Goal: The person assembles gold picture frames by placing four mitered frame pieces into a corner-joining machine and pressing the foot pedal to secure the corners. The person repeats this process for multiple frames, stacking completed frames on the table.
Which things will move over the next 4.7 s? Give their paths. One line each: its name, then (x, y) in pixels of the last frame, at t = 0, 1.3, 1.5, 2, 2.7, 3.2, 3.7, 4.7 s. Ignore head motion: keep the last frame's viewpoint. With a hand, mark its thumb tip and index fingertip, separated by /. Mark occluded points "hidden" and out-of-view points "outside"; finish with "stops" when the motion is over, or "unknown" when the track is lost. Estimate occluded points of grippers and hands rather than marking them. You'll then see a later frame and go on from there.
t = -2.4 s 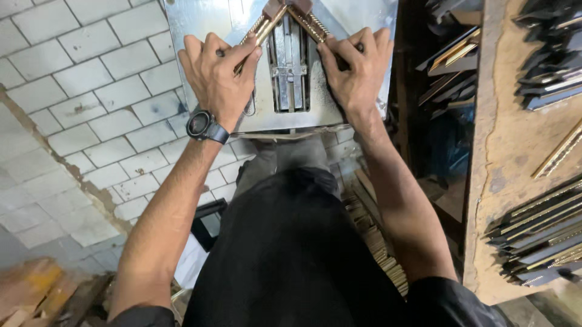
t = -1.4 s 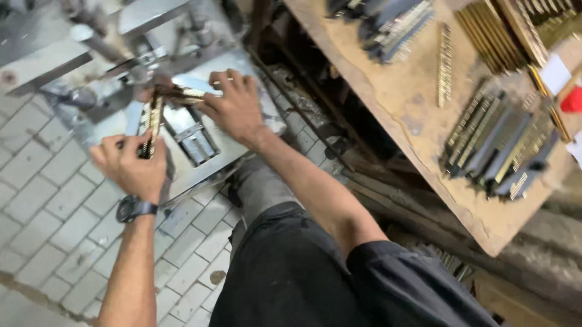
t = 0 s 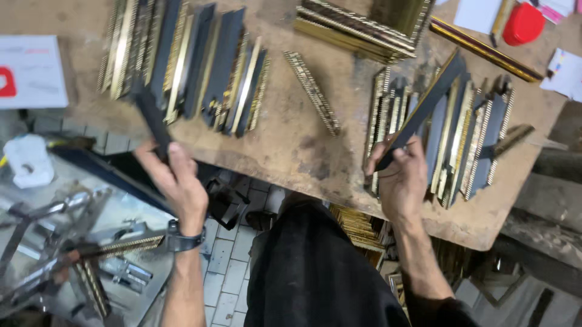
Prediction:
short gold frame strip: (93, 286) (93, 286) (93, 286) (93, 286) (93, 286) (101, 287) (108, 289) (102, 302)
long gold frame strip: (123, 245) (123, 245) (123, 245) (123, 245) (123, 245) (129, 260) (62, 256) (60, 264)
short gold frame strip: (155, 123) (74, 259) (73, 257) (67, 261) (67, 254) (79, 253) (83, 212) (75, 229)
long gold frame strip: (420, 111) (93, 226) (101, 220) (97, 219) (97, 218) (120, 230) (143, 243) (130, 260)
left hand: (167, 147)/(159, 139) (86, 266)/(71, 263) (88, 267)/(71, 265) (78, 263)/(65, 261) (77, 255)/(67, 255) (129, 266)/(119, 263) (77, 249)/(63, 248) (70, 263)/(60, 264)
right hand: (400, 147)/(392, 140) (115, 227)/(101, 223) (117, 223)/(106, 221) (111, 222)/(94, 221) (107, 218)/(91, 216) (115, 241)/(86, 251) (100, 212)/(84, 209) (101, 224)/(92, 219)

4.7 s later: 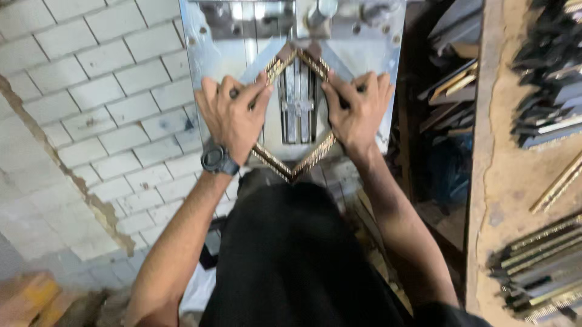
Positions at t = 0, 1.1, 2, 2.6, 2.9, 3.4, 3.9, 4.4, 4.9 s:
short gold frame strip: (266, 159) (315, 111) (325, 93) (325, 68) (321, 64) (324, 59) (344, 126) outside outside
long gold frame strip: (266, 77) (280, 172) (314, 164) (323, 144) (319, 143) (321, 138) (311, 193) (463, 306) outside
short gold frame strip: (318, 68) (212, 137) (253, 165) (267, 153) (266, 151) (266, 150) (245, 160) (379, 190) outside
long gold frame strip: (320, 150) (248, 81) (268, 86) (267, 74) (265, 70) (265, 67) (276, 112) (517, 175) outside
left hand: (274, 88)/(268, 78) (227, 188)/(233, 182) (284, 99)/(267, 74) (271, 81)/(266, 73) (272, 75)/(263, 65) (269, 77)/(262, 73) (270, 174)/(265, 168) (429, 182)/(432, 191) outside
right hand: (325, 87)/(332, 77) (345, 93)/(347, 68) (319, 116)/(333, 77) (331, 83)/(332, 69) (328, 77)/(335, 69) (326, 82)/(329, 71) (339, 145)/(355, 124) (520, 242)/(541, 245) outside

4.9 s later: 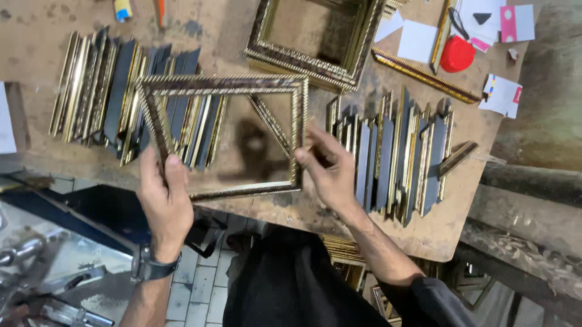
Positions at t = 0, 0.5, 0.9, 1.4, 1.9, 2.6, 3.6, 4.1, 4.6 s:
short gold frame strip: (299, 134) (378, 39) (372, 46) (372, 46) (372, 46) hidden hidden hidden hidden
long gold frame strip: (238, 191) (307, 74) stops
short gold frame strip: (159, 136) (258, 12) (257, 26) (257, 26) (257, 26) hidden hidden hidden hidden
long gold frame strip: (223, 84) outside hidden hidden hidden hidden hidden hidden hidden
gold frame strip with dark back: (271, 125) (271, 125) (271, 125) (262, 144) (174, 200) outside (116, 303) (110, 302) (170, 255)
long gold strip with dark back: hidden hidden hidden hidden (400, 170) (421, 159) outside outside (190, 278)
left hand: (172, 156)/(171, 142) (269, 17)/(256, 11) (269, 15)/outside (262, 147)/(275, 135) (170, 205)/(162, 186) outside outside outside (160, 311)/(159, 293)
right hand: (301, 154)/(310, 123) (367, 59)/(383, 49) (395, 52)/(398, 41) (412, 149)/(421, 144) (386, 161)/(398, 153) (411, 141)/(415, 144) outside outside (201, 303)/(188, 284)

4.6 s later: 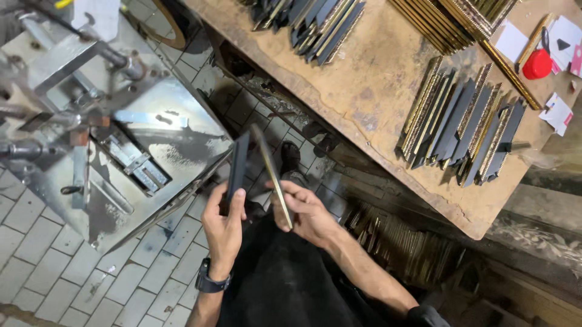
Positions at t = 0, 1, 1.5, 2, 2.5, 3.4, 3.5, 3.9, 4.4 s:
gold frame strip with dark back: (237, 173) (384, 141) stops
long gold strip with dark back: (272, 177) (446, 79) (376, 94) (174, 172) (119, 140) (110, 145) (109, 144) (98, 144) (110, 144)
short gold strip with dark back: hidden outside (276, 126) (83, 245) (65, 177) (78, 174) (76, 174) (68, 170) (79, 171)
left hand: (243, 193)/(240, 183) (333, 14)/(326, 1) (264, 112)/(269, 108) (101, 252)/(71, 239) (81, 193)/(65, 185) (85, 181)/(71, 176) (85, 180)/(71, 177) (80, 181)/(67, 178) (86, 178)/(72, 175)
right hand: (280, 199)/(265, 186) (433, 111)/(438, 100) (373, 127)/(372, 110) (209, 175)/(192, 157) (149, 152)/(138, 142) (129, 150)/(117, 141) (125, 150)/(115, 141) (116, 150)/(106, 141) (119, 150)/(104, 142)

